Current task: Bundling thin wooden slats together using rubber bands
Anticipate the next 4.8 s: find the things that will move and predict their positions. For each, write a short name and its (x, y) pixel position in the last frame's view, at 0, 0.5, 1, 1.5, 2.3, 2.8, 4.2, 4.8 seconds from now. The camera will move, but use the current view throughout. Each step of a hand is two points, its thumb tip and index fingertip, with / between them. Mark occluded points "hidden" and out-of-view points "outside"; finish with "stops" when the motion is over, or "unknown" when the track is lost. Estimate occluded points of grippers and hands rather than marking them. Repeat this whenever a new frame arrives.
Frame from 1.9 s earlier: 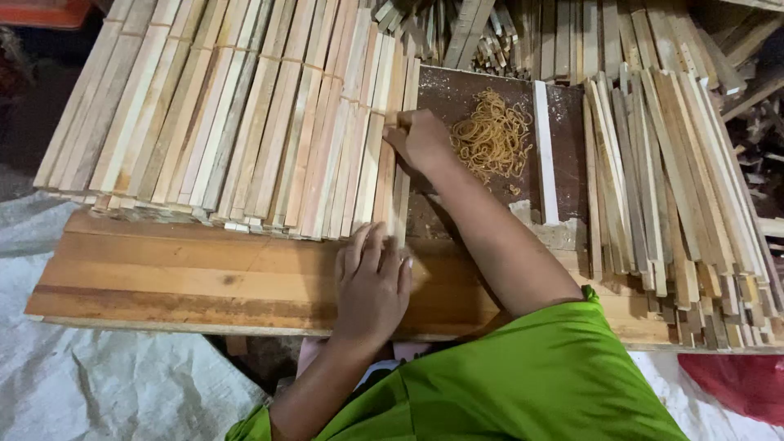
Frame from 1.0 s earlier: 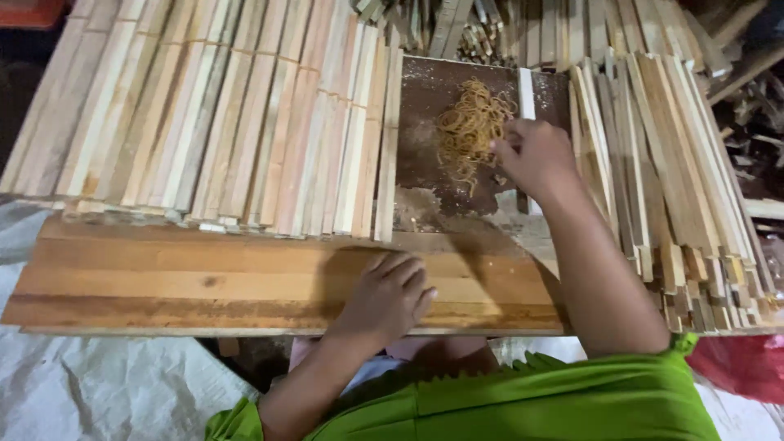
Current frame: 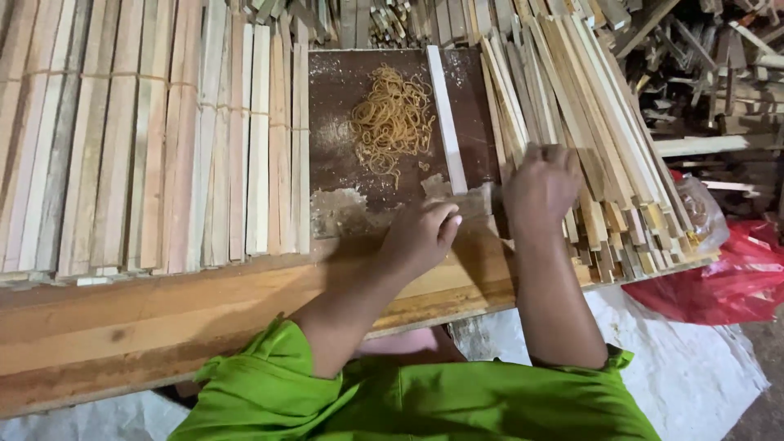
grey and yellow wooden slat pair: hidden hidden (491, 146) (395, 167) (372, 160) (372, 154) (364, 144) (354, 145)
left hand: (457, 220)/(458, 212) (448, 216)/(453, 212) (449, 202)/(451, 187) (394, 161)/(407, 165) (368, 142)/(381, 136) (368, 141)/(387, 136) (362, 141)/(390, 147) (357, 143)/(376, 157)
right hand: (506, 169)/(531, 159) (521, 177)/(540, 167) (487, 210)/(490, 209) (522, 206)/(531, 204) (406, 247)/(401, 239) (392, 270)/(395, 222) (384, 288)/(393, 222) (431, 140)/(460, 125)

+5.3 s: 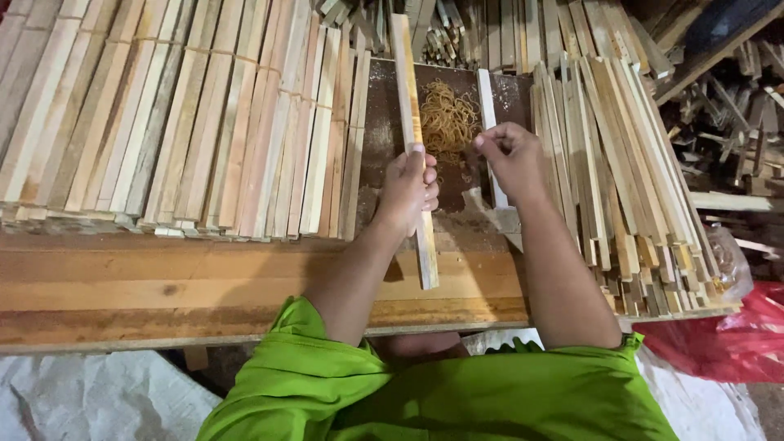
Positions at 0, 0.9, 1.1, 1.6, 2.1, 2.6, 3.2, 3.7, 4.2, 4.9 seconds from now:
grey and yellow wooden slat pair: (414, 152) (464, 160) (442, 157) (444, 156) (455, 163) (463, 162) (492, 122) (483, 128) (467, 126) (443, 115)
tan rubber band: (478, 145) (509, 54) (460, 59) (456, 46) (475, 75) (480, 104) (501, 99) (487, 112) (470, 111) (446, 99)
left hand: (417, 145)/(431, 160) (463, 172)/(467, 198) (445, 156)/(457, 179) (449, 161)/(457, 180) (457, 169)/(468, 192) (464, 172)/(472, 190) (469, 178)/(476, 194) (468, 179)/(475, 192) (459, 174)/(468, 186) (438, 163)/(444, 173)
right hand: (479, 142)/(481, 141) (493, 39)/(507, 21) (462, 53)/(471, 67) (468, 17)/(480, 2) (468, 36)/(458, 50) (502, 33)/(478, 50) (548, 33)/(503, 48) (490, 98)/(473, 112) (485, 108)/(464, 115) (443, 96)/(448, 99)

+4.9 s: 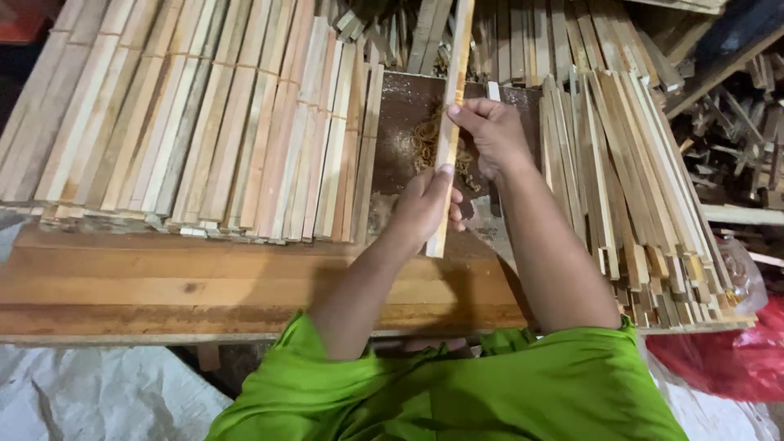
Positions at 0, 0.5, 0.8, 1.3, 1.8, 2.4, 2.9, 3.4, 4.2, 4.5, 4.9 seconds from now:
grey and yellow wooden slat pair: (451, 123) (371, 145) (366, 140) (366, 147) stops
white wooden slat pair: hidden hidden hidden hidden hidden hidden hidden (541, 181) (458, 178) (463, 171) (448, 158)
tan rubber band: (453, 108) (373, 132) stops
left hand: (445, 168)/(451, 179) (376, 256)/(372, 235) (368, 242)/(368, 236) (363, 243)/(362, 237) (368, 242)/(367, 233) (503, 245)/(502, 232) (505, 241)/(510, 233) (513, 222)/(508, 208) (471, 187)/(476, 185) (474, 181)/(482, 176) (447, 158)/(459, 150)
right hand: (451, 105)/(455, 107) (374, 137)/(378, 131) (368, 124)/(370, 125) (365, 130)/(374, 115) (385, 168)/(399, 144) (573, 223)/(579, 228) (560, 222)/(575, 224) (509, 259)/(508, 261) (564, 256)/(568, 259) (502, 271)/(508, 261) (463, 267)/(467, 248)

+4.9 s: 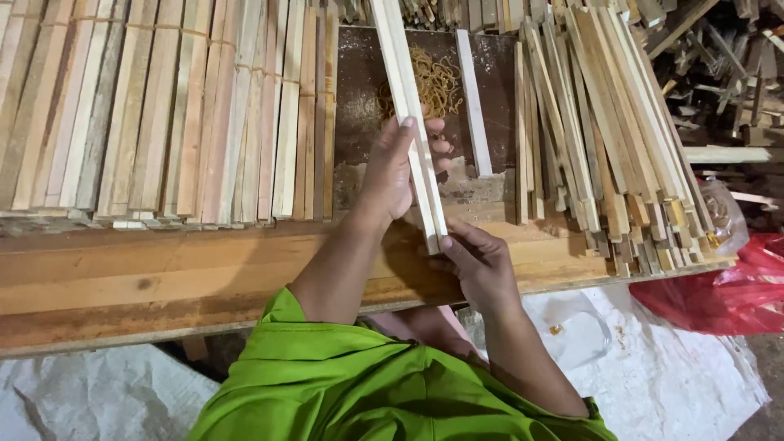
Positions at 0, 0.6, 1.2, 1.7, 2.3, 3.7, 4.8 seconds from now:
white wooden slat pair: (412, 120) (401, 121) (410, 113) (366, 129) (395, 148) (397, 154) (404, 139)
tan rubber band: hidden hidden hidden hidden (453, 113) (379, 51) (403, 56)
left hand: (410, 119)/(424, 110) (399, 114)/(420, 108) (416, 125)/(434, 132) (358, 96)/(382, 103) (394, 118)/(409, 131) (395, 118)/(410, 135) (408, 118)/(428, 130)
right hand: (436, 237)/(440, 216) (409, 267)/(426, 219) (416, 256)/(432, 217) (426, 208)/(443, 215) (455, 109)/(454, 104) (430, 8)/(451, 50) (395, 49)/(372, 65)

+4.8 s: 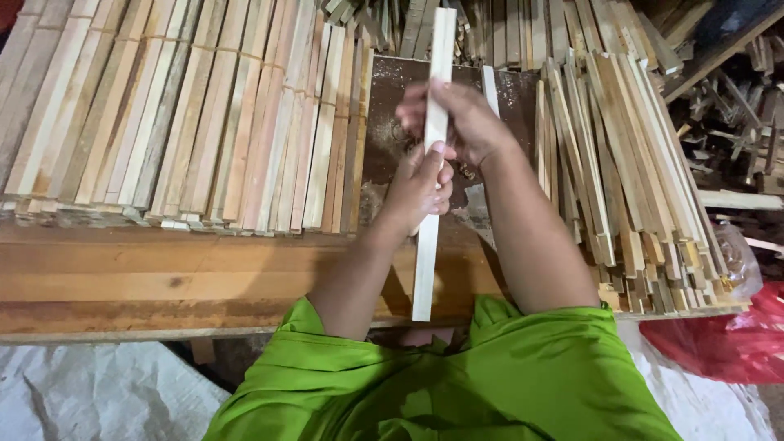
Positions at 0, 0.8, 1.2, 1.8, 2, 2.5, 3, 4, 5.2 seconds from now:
white wooden slat pair: (432, 164) (467, 137) (461, 138) (456, 136) (430, 122) (345, 131) (347, 124) (348, 134) (348, 134)
pale cream wooden slat pair: hidden hidden hidden hidden hidden hidden hidden (551, 144) (475, 152)
tan rubber band: (439, 88) (477, 99) (464, 121) (457, 118) (431, 107) (346, 107) (348, 104) (352, 112) (352, 112)
left hand: (438, 145)/(455, 157) (462, 164)/(468, 177) (459, 160)/(464, 169) (458, 160)/(466, 170) (429, 150)/(438, 161) (340, 202)/(330, 201) (362, 218)/(340, 200) (517, 218)/(517, 211) (479, 172)/(483, 171)
right hand: (432, 83)/(409, 95) (495, 80)/(459, 98) (464, 115)/(442, 134) (465, 105)/(457, 115) (434, 103)/(434, 108) (335, 115)/(356, 114) (342, 119)/(353, 117) (540, 217)/(543, 214) (510, 256)/(520, 243)

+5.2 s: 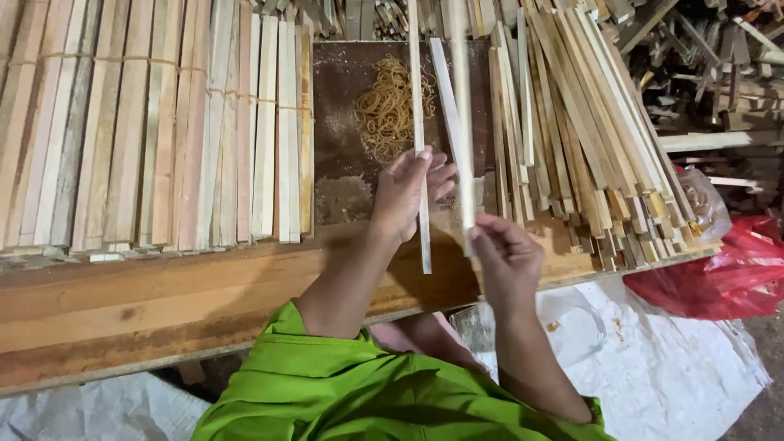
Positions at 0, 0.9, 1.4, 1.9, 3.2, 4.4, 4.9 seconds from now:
pale cream wooden slat pair: (419, 132) (406, 121) (398, 122) (353, 128) (385, 158) (415, 173) (418, 190)
tan rubber band: hidden hidden hidden hidden (422, 99) (452, 60) (472, 89)
left hand: (426, 152)/(432, 151) (411, 141)/(419, 137) (405, 144)/(410, 136) (355, 121)/(370, 125) (390, 147)/(402, 151) (422, 171)/(430, 183) (421, 179)/(432, 201)
right hand: (469, 235)/(476, 220) (411, 254)/(421, 224) (411, 264)/(424, 219) (411, 257)/(404, 222) (429, 99)/(425, 94) (464, 57)/(469, 70) (479, 61)/(479, 60)

